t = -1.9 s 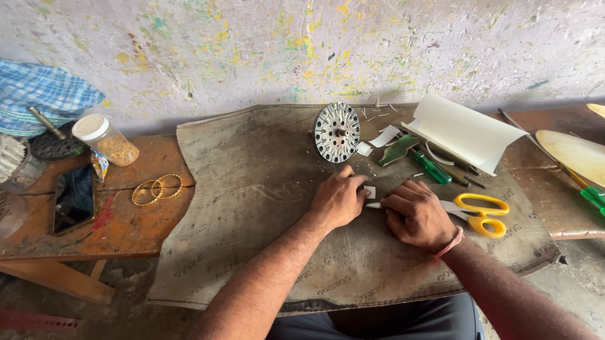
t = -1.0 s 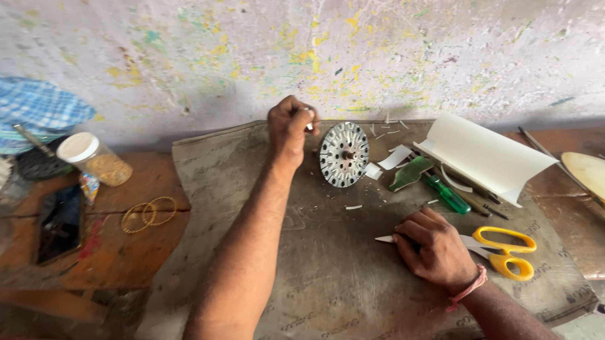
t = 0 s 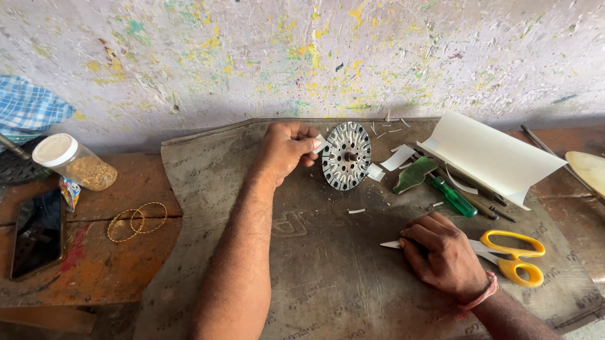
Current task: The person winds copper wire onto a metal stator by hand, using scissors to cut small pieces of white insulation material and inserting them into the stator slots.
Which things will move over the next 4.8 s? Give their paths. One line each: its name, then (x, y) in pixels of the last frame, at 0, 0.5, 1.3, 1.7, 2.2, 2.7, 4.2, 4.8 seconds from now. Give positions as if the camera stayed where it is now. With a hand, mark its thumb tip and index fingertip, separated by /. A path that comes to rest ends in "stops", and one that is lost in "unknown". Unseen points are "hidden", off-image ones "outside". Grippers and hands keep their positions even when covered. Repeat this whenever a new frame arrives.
small white insulation square: (320, 144) (323, 150) (324, 149) (324, 148) (322, 150) (324, 148) (393, 205) (390, 222)
left hand: (317, 139)/(318, 137) (321, 146)/(319, 148) (323, 144)/(321, 148) (324, 144)/(321, 148) (324, 143)/(319, 148) (323, 143)/(320, 146) (388, 204)/(385, 201) (226, 179)/(221, 163)

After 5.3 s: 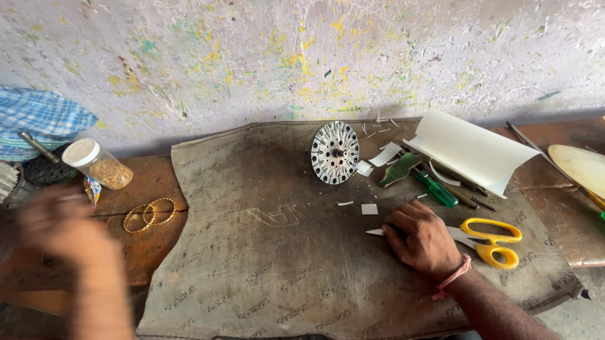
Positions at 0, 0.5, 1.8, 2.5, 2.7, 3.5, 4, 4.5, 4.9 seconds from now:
yellow-handled scissors: (456, 233) (456, 233) (458, 218) (412, 203) (407, 201) (403, 207) stops
small white insulation square: (370, 209) (370, 206) (355, 198) (365, 152) (368, 144) (375, 141) stops
left hand: (145, 198)/(140, 192) (368, 209)/(364, 196) (357, 200)/(354, 195) (366, 152)/(366, 154) (369, 143)/(367, 148) (377, 140)/(376, 143) stops
right hand: (388, 229)/(390, 227) (392, 225)/(393, 218) (487, 249)/(479, 214) (434, 244)/(406, 201) (431, 245)/(403, 203) (419, 250)/(400, 208) stops

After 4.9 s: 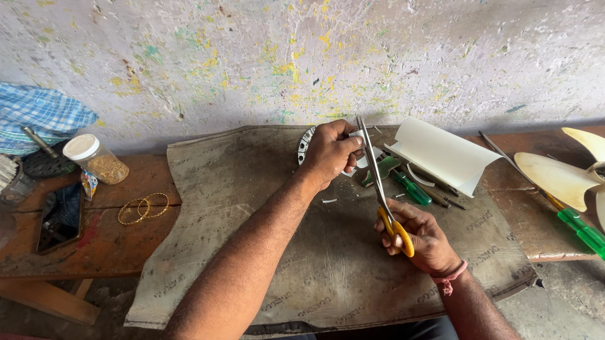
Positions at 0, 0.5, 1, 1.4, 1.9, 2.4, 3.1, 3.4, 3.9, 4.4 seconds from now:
yellow-handled scissors: (382, 198) (381, 198) (381, 198) (382, 198) (382, 198) (399, 184) (435, 187) stops
small white insulation square: (356, 138) (354, 138) (352, 137) (352, 138) (354, 140) (351, 189) (362, 213) (358, 215) stops
left hand: (359, 139)/(360, 141) (358, 139)/(359, 142) (357, 138)/(358, 142) (356, 139)/(357, 142) (357, 139)/(357, 143) (352, 187)/(348, 186) (360, 212)/(355, 210) (354, 212)/(351, 205) (356, 216)/(355, 187) (353, 215)/(353, 197)
right hand: (396, 238)/(381, 202) (394, 238)/(382, 203) (393, 237)/(383, 203) (394, 237)/(383, 204) (393, 235)/(383, 203) (403, 215)/(407, 192) (441, 213)/(443, 206) (377, 215)/(378, 208) (363, 217)/(356, 208) (366, 217)/(350, 207)

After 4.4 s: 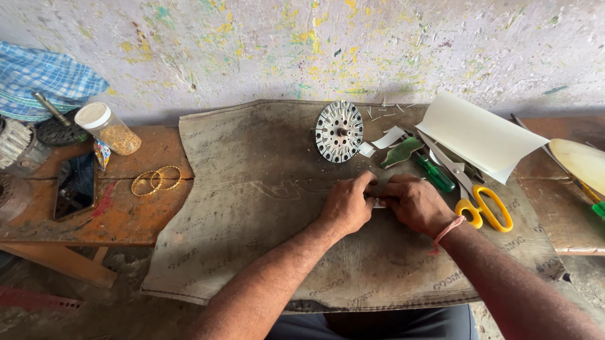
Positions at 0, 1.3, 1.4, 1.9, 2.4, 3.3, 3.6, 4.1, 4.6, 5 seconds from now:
yellow-handled scissors: (460, 175) (460, 175) (460, 175) (460, 175) (459, 173) (474, 190) (453, 202) (456, 213) (457, 220) (455, 219)
left hand: (372, 200)/(373, 181) (369, 200)/(373, 187) (368, 200)/(373, 187) (368, 202)/(376, 188) (364, 205)/(370, 202) (373, 205)/(369, 189) (384, 205)/(371, 165) (379, 208)/(378, 164) (380, 210)/(378, 168) (379, 207)/(377, 171)
right hand: (386, 203)/(370, 191) (389, 204)/(377, 199) (389, 205)/(377, 200) (394, 210)/(379, 202) (443, 172)/(445, 164) (449, 154)/(445, 144) (422, 184)/(417, 181) (391, 196)/(405, 196) stops

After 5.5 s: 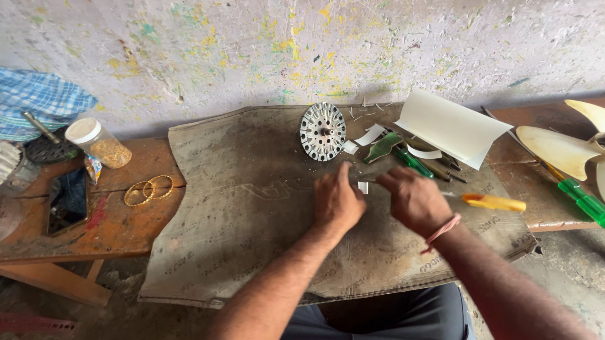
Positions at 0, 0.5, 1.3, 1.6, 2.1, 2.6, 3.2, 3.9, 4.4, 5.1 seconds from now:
yellow-handled scissors: (444, 195) (433, 198) (430, 209) (432, 211) (434, 214) (440, 216) (439, 205) (428, 202) stops
small white insulation square: (363, 187) (363, 188) (362, 186) (362, 187) (363, 189) (364, 191) (365, 189) (362, 144) (377, 159) (361, 166)
left hand: (356, 189)/(348, 162) (345, 195)/(363, 156) (346, 199)/(358, 175) (347, 200)/(359, 178) (346, 201)/(358, 182) (350, 199)/(360, 182) (355, 193)/(356, 180) (353, 154)/(353, 153) (378, 158)/(376, 165) (360, 166)/(360, 165)
right hand: (395, 188)/(379, 180) (382, 203)/(366, 185) (381, 209)/(367, 191) (380, 213)/(367, 194) (383, 217)/(370, 198) (386, 216)/(369, 197) (387, 213)/(374, 202) (372, 145)/(371, 141) (434, 179)/(428, 167) (468, 206)/(463, 200)

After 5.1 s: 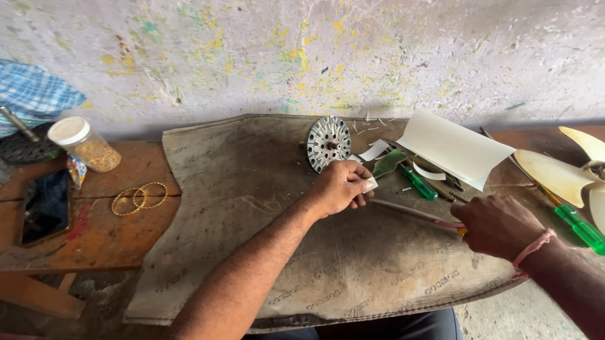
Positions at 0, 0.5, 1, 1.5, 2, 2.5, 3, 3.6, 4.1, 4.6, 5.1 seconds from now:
yellow-handled scissors: (438, 221) (418, 193) (421, 185) (394, 190) (395, 189) (396, 190) (395, 190) (394, 191) (398, 189) stops
small white insulation square: (371, 183) (366, 165) (368, 155) (378, 131) (385, 138) (385, 141) (382, 141) (378, 143) (380, 148) (345, 174) (350, 193)
left hand: (370, 183)/(369, 182) (363, 161)/(363, 165) (366, 152)/(365, 156) (377, 127)/(374, 133) (384, 137)/(383, 143) (384, 142)/(383, 147) (381, 143)/(381, 148) (377, 145)/(378, 149) (379, 141)/(379, 144) (339, 177)/(341, 175) (346, 194)/(346, 192)
right hand: (471, 228)/(466, 221) (438, 208)/(425, 204) (421, 224)/(426, 188) (407, 236)/(391, 190) (392, 237)/(393, 186) (391, 239)/(395, 184) (392, 239)/(394, 186) (391, 236)/(394, 187) (398, 224)/(397, 191) (397, 214)/(410, 200) (387, 196)/(388, 191)

